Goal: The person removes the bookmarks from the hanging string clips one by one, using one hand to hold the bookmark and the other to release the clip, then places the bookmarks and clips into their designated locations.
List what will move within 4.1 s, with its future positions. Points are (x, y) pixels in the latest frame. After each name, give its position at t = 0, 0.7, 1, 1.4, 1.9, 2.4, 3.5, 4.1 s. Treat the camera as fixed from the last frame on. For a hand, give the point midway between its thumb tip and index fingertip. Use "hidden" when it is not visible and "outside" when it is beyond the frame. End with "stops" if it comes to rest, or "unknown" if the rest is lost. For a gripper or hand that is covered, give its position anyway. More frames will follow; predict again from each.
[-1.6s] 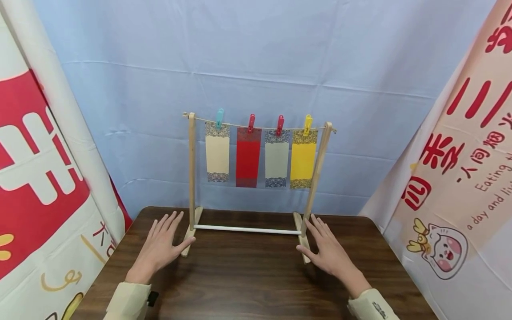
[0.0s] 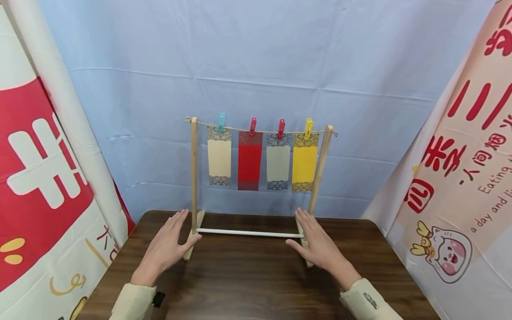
left hand: (200, 222) (203, 219) (205, 212) (208, 207) (208, 200) (208, 197) (213, 190) (215, 188)
right hand: (296, 226) (291, 220) (288, 216) (284, 209) (281, 202) (276, 197) (262, 185) (255, 178)

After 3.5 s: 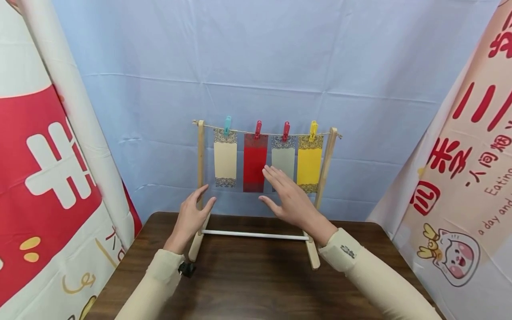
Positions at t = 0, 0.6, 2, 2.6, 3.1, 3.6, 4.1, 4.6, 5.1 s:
left hand: (218, 191) (220, 189) (223, 182) (224, 181) (225, 182) stops
right hand: (267, 186) (260, 179) (244, 155) (239, 144) (235, 137) (234, 130) (230, 126) (232, 118) (231, 117)

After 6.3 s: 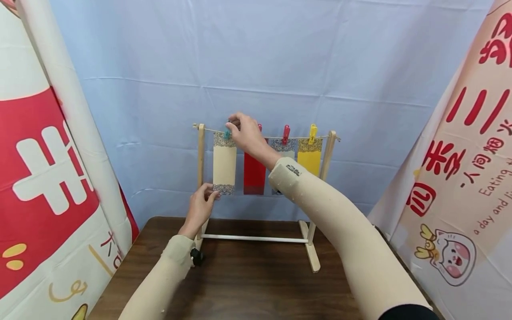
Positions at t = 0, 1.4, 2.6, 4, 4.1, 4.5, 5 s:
cream bookmark: (225, 164) (223, 166) (222, 165) (216, 173) (216, 174) (215, 177) (213, 180)
teal clothespin: (228, 131) (230, 131) (232, 123) (238, 135) (238, 137) (244, 142) (249, 150)
left hand: (224, 189) (222, 192) (221, 192) (216, 199) (216, 201) (216, 203) (213, 206)
right hand: (233, 122) (234, 122) (235, 118) (242, 133) (243, 135) (248, 140) (253, 148)

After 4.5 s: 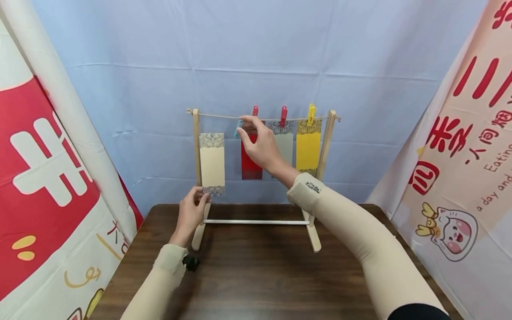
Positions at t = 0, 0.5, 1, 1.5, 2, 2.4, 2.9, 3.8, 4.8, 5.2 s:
cream bookmark: (213, 165) (211, 168) (208, 172) (205, 175) (201, 179) (195, 181) (189, 189) (178, 199) (173, 210) (173, 215)
teal clothespin: (239, 128) (245, 136) (252, 142) (259, 149) (270, 155) (282, 162) (297, 176) (324, 198) (333, 216) (335, 219)
left hand: (215, 192) (213, 195) (211, 199) (207, 202) (203, 206) (198, 208) (192, 216) (180, 227) (173, 239) (170, 243)
right hand: (244, 126) (249, 134) (257, 140) (264, 147) (274, 155) (287, 162) (303, 176) (329, 197) (340, 214) (342, 217)

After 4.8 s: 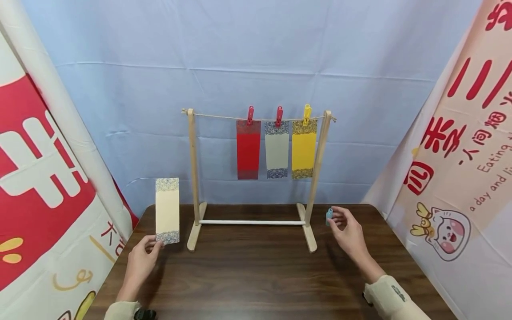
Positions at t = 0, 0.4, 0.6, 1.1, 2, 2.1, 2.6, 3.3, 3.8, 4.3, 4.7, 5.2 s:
cream bookmark: (167, 211) (167, 216) (168, 220) (168, 225) (174, 229) stops
teal clothespin: (329, 216) (331, 219) (331, 221) (332, 226) (332, 233) (331, 234) (330, 237) (330, 240) stops
right hand: (336, 214) (337, 218) (337, 220) (339, 226) (338, 234) (338, 235) (336, 236) (335, 238) (336, 239) (335, 241) (335, 240) (336, 235)

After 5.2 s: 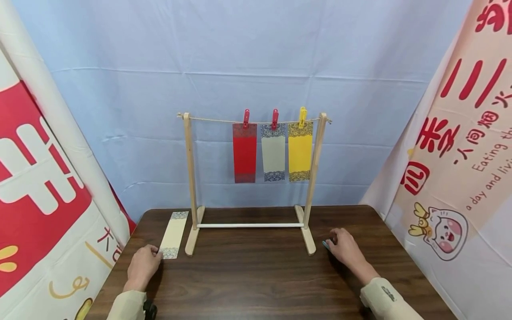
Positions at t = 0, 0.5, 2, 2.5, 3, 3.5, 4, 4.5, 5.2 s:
left hand: (165, 251) (168, 246) (190, 223) (201, 217) (211, 211) (219, 206) (225, 203) (230, 197) (232, 190)
right hand: (334, 237) (332, 233) (318, 213) (313, 206) (307, 199) (301, 192) (292, 185) (283, 174) (271, 161)

